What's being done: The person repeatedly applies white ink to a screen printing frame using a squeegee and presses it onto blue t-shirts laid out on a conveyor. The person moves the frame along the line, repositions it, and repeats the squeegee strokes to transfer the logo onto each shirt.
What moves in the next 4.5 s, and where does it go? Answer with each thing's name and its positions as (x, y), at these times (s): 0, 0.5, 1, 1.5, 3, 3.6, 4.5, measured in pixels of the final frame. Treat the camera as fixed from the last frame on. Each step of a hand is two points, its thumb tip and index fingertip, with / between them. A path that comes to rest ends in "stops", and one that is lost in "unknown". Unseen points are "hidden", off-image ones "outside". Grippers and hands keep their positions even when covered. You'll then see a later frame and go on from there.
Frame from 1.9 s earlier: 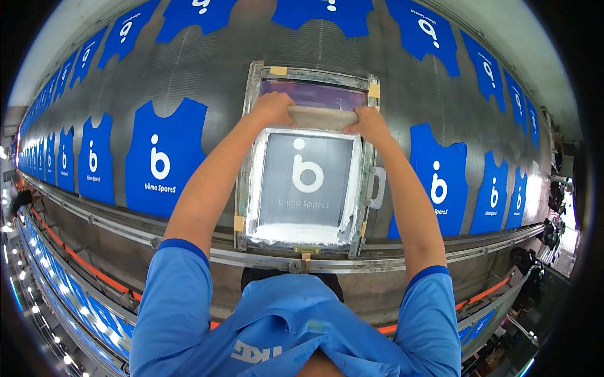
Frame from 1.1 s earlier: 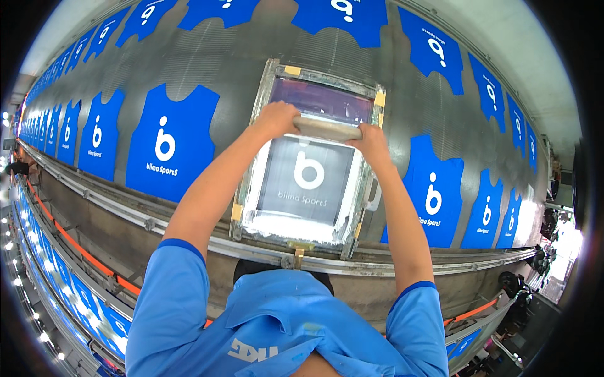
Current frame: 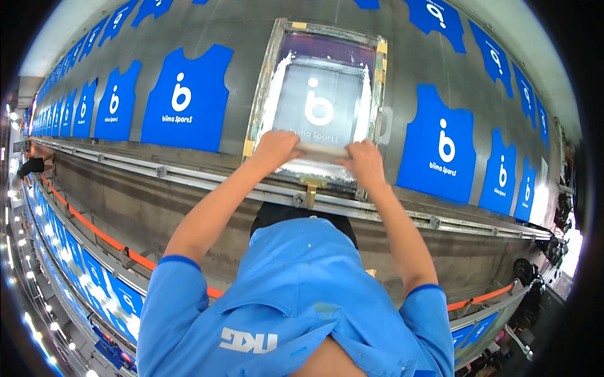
wooden squeegee: (321, 153) (323, 108) (332, 73) (310, 180) (85, 141) (80, 128) (87, 112)
screen printing frame: (317, 107) (317, 107) (322, 106) (312, 102) (93, 106) stops
left hand: (302, 157)/(294, 145) (310, 107)/(307, 97) (307, 77)/(317, 66) (281, 187)/(293, 174) (76, 145)/(78, 139) (75, 130)/(75, 127) (83, 115)/(84, 113)
right hand: (341, 163)/(351, 155) (367, 107)/(372, 104) (387, 108)/(386, 107) (401, 96)/(398, 93) (97, 99)/(100, 96) (102, 99)/(105, 95) (92, 113)/(92, 110)

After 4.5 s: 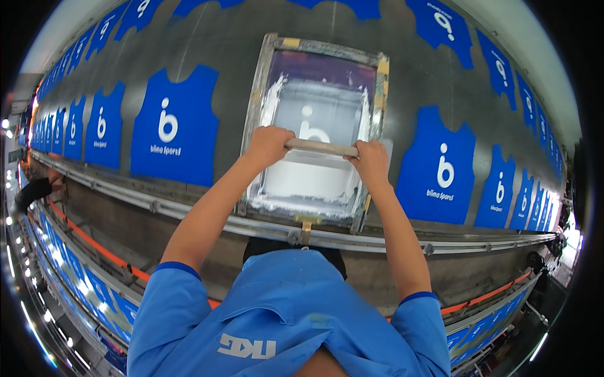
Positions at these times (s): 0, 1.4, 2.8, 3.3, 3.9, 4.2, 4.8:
wooden squeegee: (320, 148) (310, 178) (312, 188) (335, 86) (312, 203) (315, 184) (327, 86)
left hand: (286, 148)/(290, 144) (280, 178)/(281, 171) (281, 183)/(287, 177) (307, 92)/(308, 81) (284, 201)/(281, 194) (307, 185)/(293, 170) (313, 91)/(316, 79)
right hand: (349, 157)/(356, 152) (340, 185)/(347, 177) (348, 194)/(351, 185) (360, 102)/(374, 93) (342, 207)/(346, 201) (335, 189)/(349, 178) (383, 138)/(385, 136)

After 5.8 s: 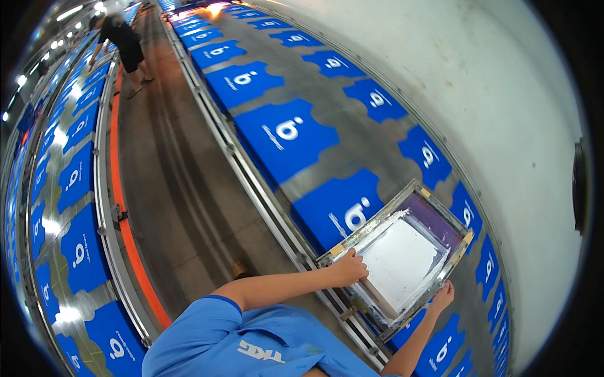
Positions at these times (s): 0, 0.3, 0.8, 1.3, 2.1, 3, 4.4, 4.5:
wooden squeegee: (374, 290) (321, 201) (236, 104) (211, 70) (213, 59) (219, 62) (209, 63) (211, 63)
screen printing frame: (398, 259) (360, 180) (271, 93) (236, 61) (231, 62) stops
left hand: (357, 281)/(360, 277) (303, 188)/(303, 189) (229, 94)/(230, 96) (206, 64)/(209, 64) (208, 54)/(212, 53) (214, 60)/(217, 60) (205, 60)/(207, 59) (208, 60)/(210, 59)
right hand: (448, 283)/(447, 280) (412, 213)/(413, 213) (306, 100)/(313, 102) (255, 65)/(260, 67) (244, 68)/(248, 71) (221, 67)/(224, 65) (210, 68)/(213, 66) (213, 67)/(217, 65)

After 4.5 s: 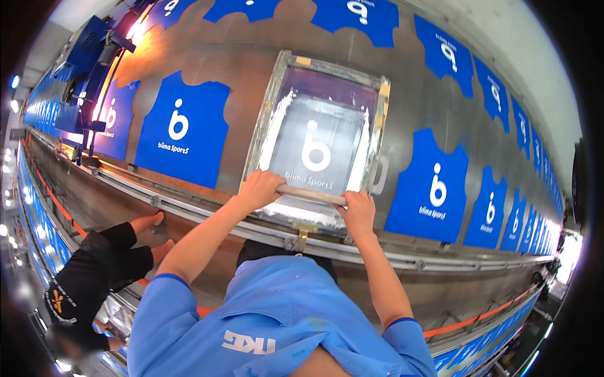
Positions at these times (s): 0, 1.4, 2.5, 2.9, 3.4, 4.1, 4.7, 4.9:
wooden squeegee: (310, 194) (312, 207) (339, 102) (314, 190) (305, 178) (384, 221) (433, 258) (438, 272)
screen printing frame: (319, 146) (319, 146) (317, 143) (317, 145) (358, 162) (431, 238) (444, 283) (449, 282)
left hand: (282, 188)/(282, 183) (282, 202)/(283, 194) (319, 108)/(323, 95) (285, 187)/(303, 178) (287, 201)/(283, 192) (374, 232)/(371, 234) (422, 266)/(404, 265) (429, 281)/(409, 273)
right hand: (338, 203)/(345, 198) (337, 213)/(345, 207) (381, 152)/(382, 151) (389, 145)/(388, 141) (448, 167)/(444, 161) (474, 355)/(481, 352) (443, 374)/(436, 372) (447, 361)/(439, 361)

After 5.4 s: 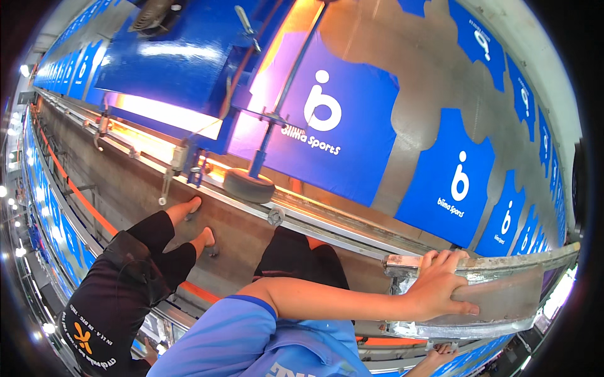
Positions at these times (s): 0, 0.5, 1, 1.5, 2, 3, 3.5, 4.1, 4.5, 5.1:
wooden squeegee: (477, 302) hidden hidden hidden hidden (115, 80) (112, 85) (141, 43) (186, 27) (144, 116)
screen printing frame: (477, 298) (524, 309) hidden hidden hidden (152, 58) (170, 73) (181, 79) (174, 79) (174, 79)
right hand: (459, 349)/(447, 355) (511, 331)/(513, 321) unknown

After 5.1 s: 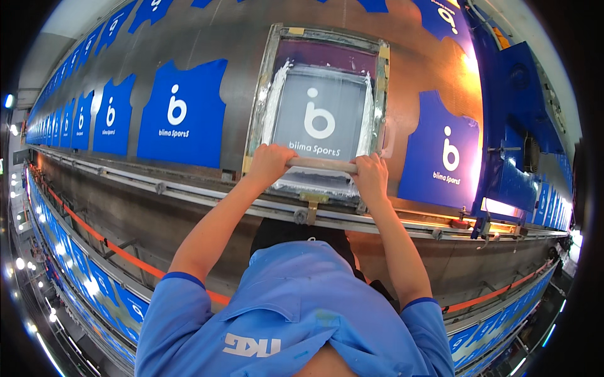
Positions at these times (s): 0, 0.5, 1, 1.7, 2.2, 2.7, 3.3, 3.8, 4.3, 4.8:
wooden squeegee: (320, 165) (326, 130) (330, 99) (328, 85) (319, 123) (312, 137) (323, 86) (302, 180) (302, 156) (317, 78)
left hand: (290, 163)/(294, 159) (291, 134)/(295, 124) (302, 104)/(302, 95) (301, 92)/(303, 80) (288, 125)/(290, 120) (280, 141)/(284, 133) (294, 91)/(295, 80) (276, 176)/(277, 168) (294, 154)/(287, 140) (300, 82)/(306, 71)
right hand: (351, 171)/(355, 165) (357, 143)/(361, 132) (354, 112)/(363, 103) (354, 98)/(364, 90) (344, 133)/(353, 126) (341, 145)/(346, 136) (343, 100)/(356, 94) (330, 184)/(334, 176) (330, 155)/(335, 144) (371, 124)/(372, 122)

